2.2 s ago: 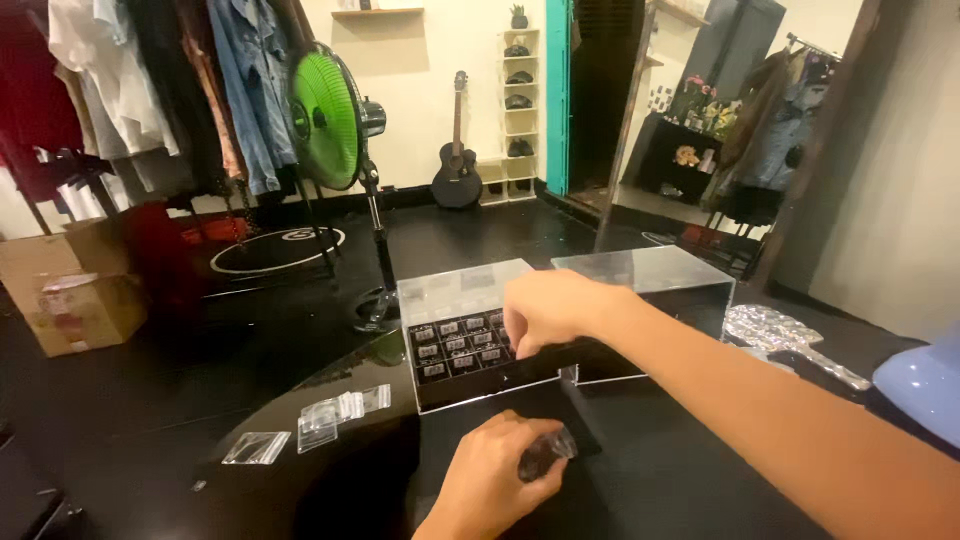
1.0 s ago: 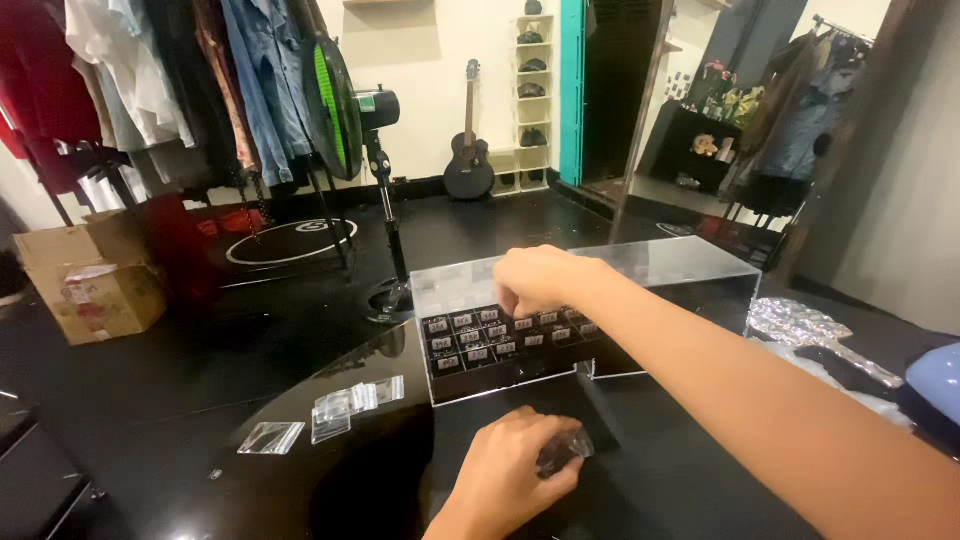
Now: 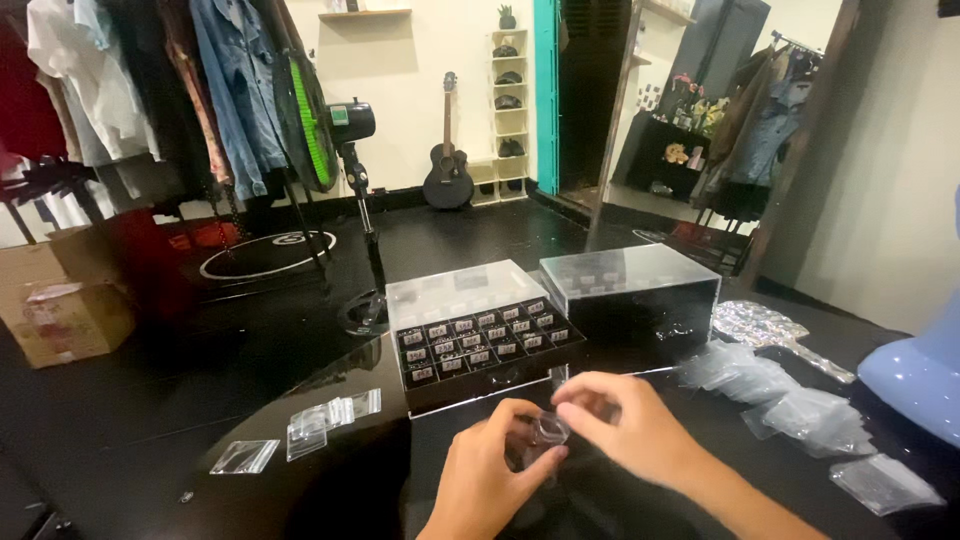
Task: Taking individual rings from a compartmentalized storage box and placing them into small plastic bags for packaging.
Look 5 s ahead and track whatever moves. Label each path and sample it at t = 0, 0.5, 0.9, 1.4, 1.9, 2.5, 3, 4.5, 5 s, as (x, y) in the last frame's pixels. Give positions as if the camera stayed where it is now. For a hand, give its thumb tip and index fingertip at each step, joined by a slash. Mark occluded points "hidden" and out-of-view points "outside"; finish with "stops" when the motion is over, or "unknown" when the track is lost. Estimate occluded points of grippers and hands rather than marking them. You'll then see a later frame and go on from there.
small clear zip bag: (543, 438) (558, 461) (561, 465) (555, 465) (551, 462) (550, 458) (554, 461) (648, 453) hidden
left hand: (564, 457)/(543, 424) (552, 440)/(549, 445) (551, 451)/(547, 449) (542, 442)/(540, 448) (538, 435)/(540, 441) (544, 441)/(548, 445) (546, 446)/(550, 456) (548, 449)/(555, 455) (530, 467)/(518, 484)
right hand: (557, 419)/(552, 417) (562, 441)/(561, 449) (564, 449)/(562, 453) (564, 442)/(565, 453) (564, 438)/(565, 450) (565, 435)/(567, 446) (562, 442)/(562, 451) (667, 422)/(663, 429) (823, 439)/(824, 434)

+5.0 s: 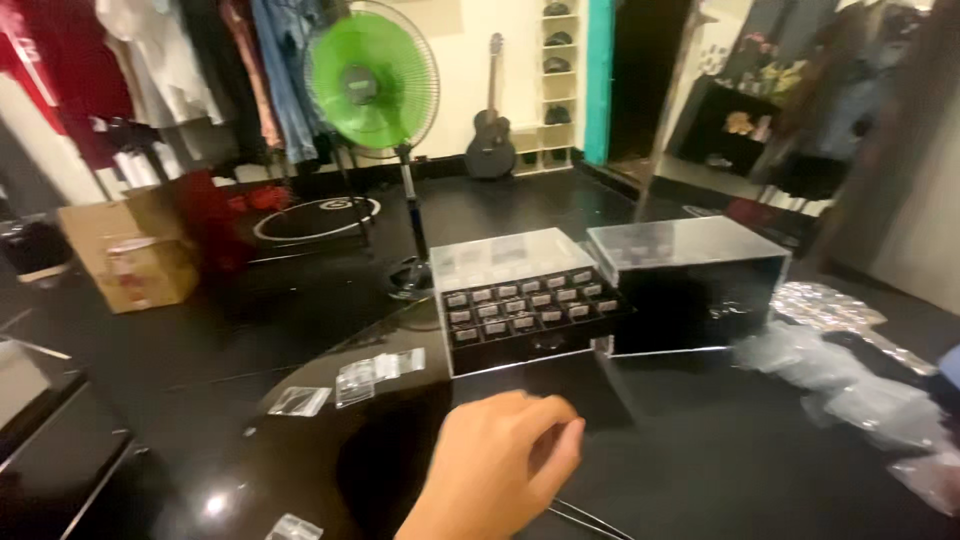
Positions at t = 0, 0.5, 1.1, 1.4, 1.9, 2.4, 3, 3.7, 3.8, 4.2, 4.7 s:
small clear zip bag: (294, 528) (306, 507) (613, 454) (607, 467) (605, 434) (604, 440) (590, 434) (574, 447) (570, 449) (563, 452) (563, 455)
left hand: (574, 429)/(561, 445) (306, 499)/(292, 500) (605, 441)/(625, 435) (598, 444)/(594, 447) (615, 459)/(600, 409) (612, 455)/(600, 425) (604, 452)/(594, 424) (604, 458)/(594, 432) stops
right hand: (890, 431)/(892, 426) (743, 438)/(724, 426) (623, 421)/(615, 431) (612, 445)/(606, 450) (623, 435)/(631, 417) (623, 429)/(626, 424) (548, 273)/(540, 287) (552, 293)/(541, 291) (550, 295)/(541, 293) (545, 295)/(545, 299) (542, 280)/(546, 280)

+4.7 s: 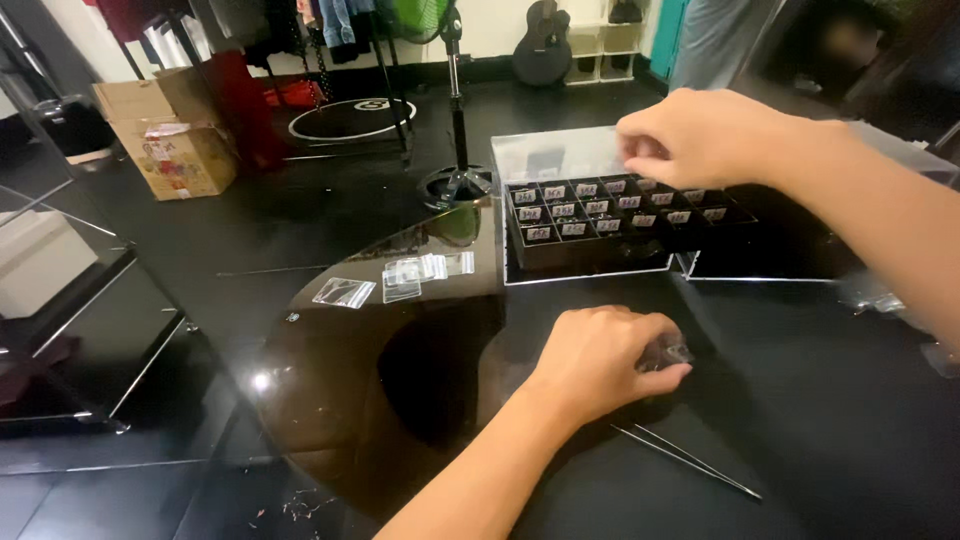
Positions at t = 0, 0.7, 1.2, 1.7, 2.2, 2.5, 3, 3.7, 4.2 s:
small clear zip bag: (665, 353) (660, 334) (673, 359) (673, 361) (673, 355) (674, 349) (693, 395) (691, 383) (689, 380)
left hand: (678, 370)/(666, 346) (683, 355)/(663, 321) (690, 385)/(683, 350) (691, 386)/(686, 348) (693, 383)/(682, 345) (703, 382)/(673, 333) (694, 363)/(675, 376) (695, 358)/(672, 375) (688, 358)/(677, 369)
right hand: (635, 165)/(638, 167) (700, 335)/(702, 349) (695, 363)/(695, 382) (689, 367)/(688, 385) (694, 363)/(688, 376) (695, 355)/(687, 346) (707, 362)/(712, 375) stops

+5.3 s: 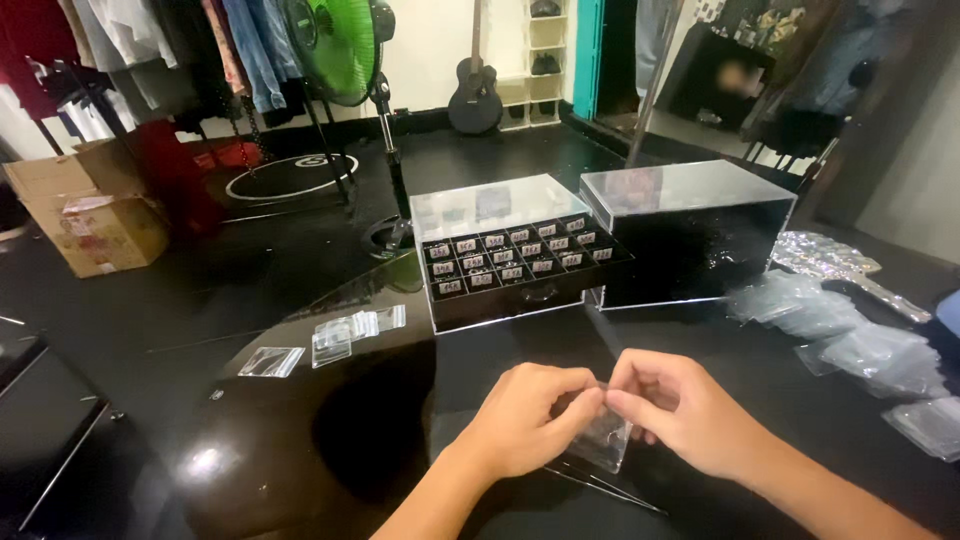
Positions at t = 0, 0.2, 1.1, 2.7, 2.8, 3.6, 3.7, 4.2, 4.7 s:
small clear zip bag: (602, 430) (600, 427) (598, 437) hidden hidden (953, 418) stops
small clear zip bag: (271, 361) (271, 361) (271, 361) (271, 361) (271, 361) (443, 376) (523, 392) (616, 369) (600, 404)
left hand: (591, 392)/(577, 427) (590, 392)/(578, 419) (587, 406)/(561, 428) (570, 414)/(534, 429) (453, 377)/(420, 408) (398, 362)/(425, 332) (487, 374)/(509, 344) (607, 398)/(632, 403) (598, 415)/(595, 412)

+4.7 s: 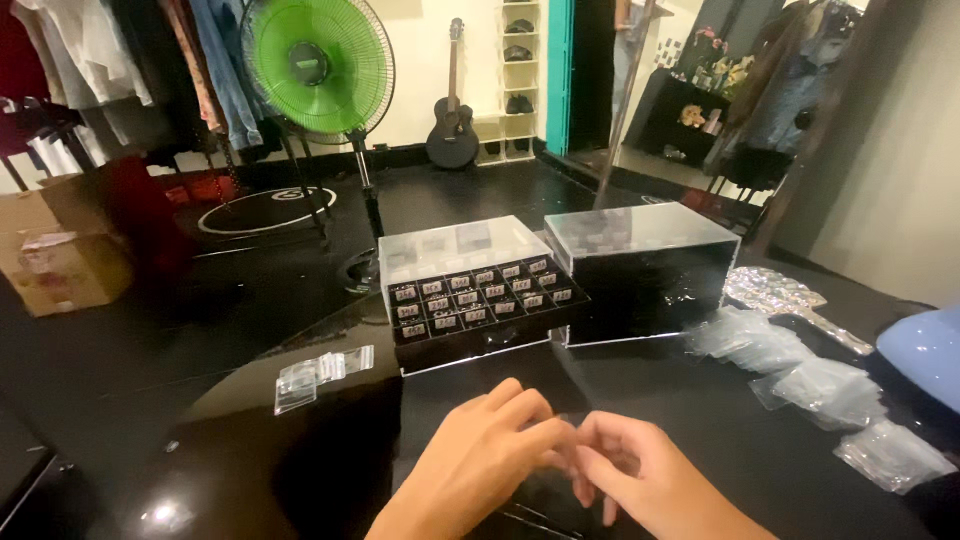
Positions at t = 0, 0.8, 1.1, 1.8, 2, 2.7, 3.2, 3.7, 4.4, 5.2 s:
small clear zip bag: (567, 445) (556, 440) (547, 431) (537, 425) (535, 423) (532, 418) (533, 406) (541, 421) (538, 416) (571, 448)
left hand: (565, 457)/(562, 454) (586, 463)/(572, 419) (569, 445)/(562, 416) (560, 439)/(552, 415) (555, 435)/(551, 411) (553, 429)/(543, 410) (557, 422)/(541, 396) (568, 441)/(556, 411) (574, 440)/(548, 411) (559, 412)/(556, 418)
right hand: (573, 451)/(576, 474) (596, 444)/(606, 465) (553, 301)/(559, 316) (507, 269)/(495, 277) (509, 261)/(496, 274) (502, 267)/(503, 275) (560, 322)/(562, 329) (572, 416)/(572, 429) (567, 427)/(576, 452) (578, 415)/(576, 417)

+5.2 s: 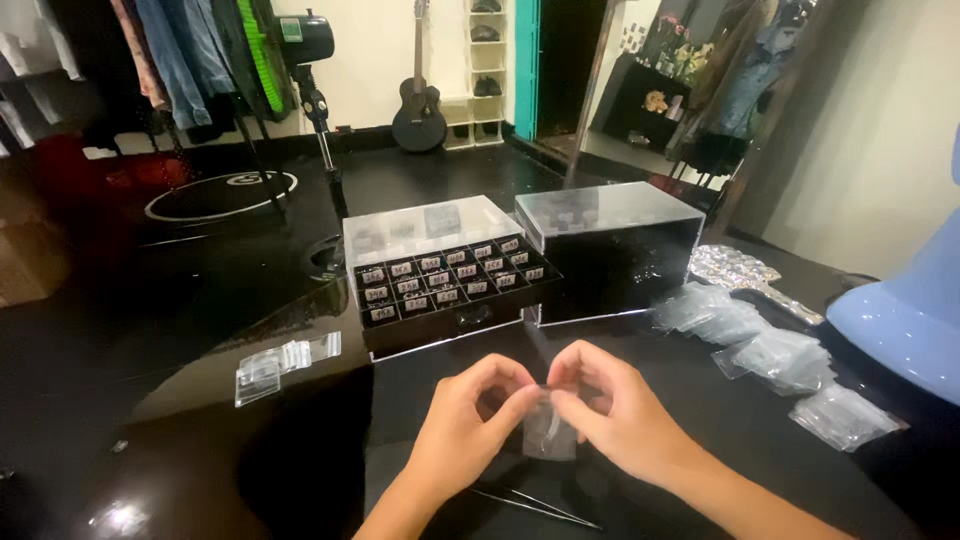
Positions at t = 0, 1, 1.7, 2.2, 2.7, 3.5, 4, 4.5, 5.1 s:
small clear zip bag: (549, 424) (545, 422) (540, 426) (534, 431) (535, 426) (859, 410) (835, 416) (848, 417) (848, 417)
left hand: (536, 391)/(533, 397) (535, 397)/(534, 408) (534, 396)/(529, 413) (530, 399)/(525, 419) (527, 398)/(528, 416) (456, 465)/(464, 481) (246, 391)/(253, 369) (260, 401)/(257, 395) (253, 397)/(265, 385)
right hand: (554, 393)/(553, 395) (548, 393)/(551, 404) (546, 397)/(547, 407) (544, 396)/(548, 415) (554, 397)/(558, 416) (872, 401)/(862, 399) (843, 403)/(844, 408) (792, 369)/(785, 359) (569, 440)/(564, 442)

